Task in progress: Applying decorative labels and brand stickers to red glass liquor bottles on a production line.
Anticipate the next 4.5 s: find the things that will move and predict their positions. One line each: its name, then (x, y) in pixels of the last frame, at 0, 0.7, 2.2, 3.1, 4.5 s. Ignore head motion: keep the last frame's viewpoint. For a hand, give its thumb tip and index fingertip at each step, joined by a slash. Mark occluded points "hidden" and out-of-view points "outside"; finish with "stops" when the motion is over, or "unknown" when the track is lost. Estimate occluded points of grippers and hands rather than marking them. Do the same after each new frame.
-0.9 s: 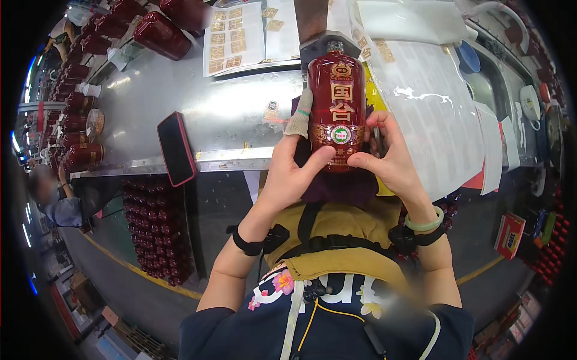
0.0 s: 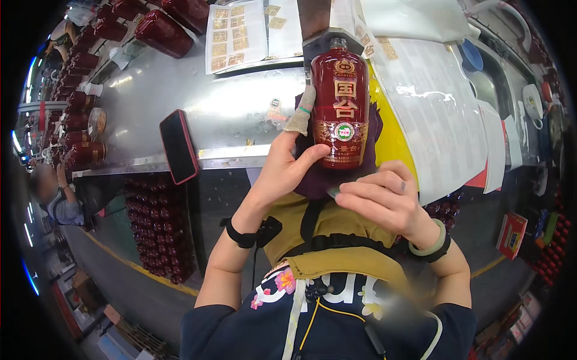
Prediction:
small dark green scraper card: (337, 191) (352, 174) (391, 128) hidden (385, 122)
left hand: (329, 149)/(310, 95) (324, 153)/(307, 96) (303, 177)/(313, 151) (332, 161)/(300, 102) (336, 162)/(307, 106)
right hand: (356, 205)/(343, 195) (353, 201)/(344, 195) (391, 133)/(397, 120) (344, 135)/(338, 122) (384, 133)/(393, 120)

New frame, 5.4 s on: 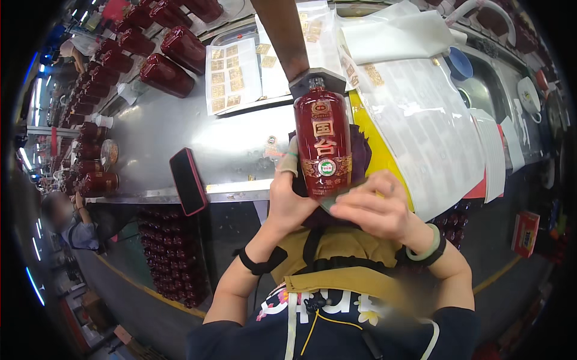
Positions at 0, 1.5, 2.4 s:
small dark green scraper card: (339, 197) (359, 153) (390, 186)
left hand: (330, 185)/(293, 139) (330, 191)/(296, 141) (327, 192)/(304, 144)
right hand: (353, 200)/(342, 198) (361, 165)/(355, 158) (378, 189)/(380, 185)

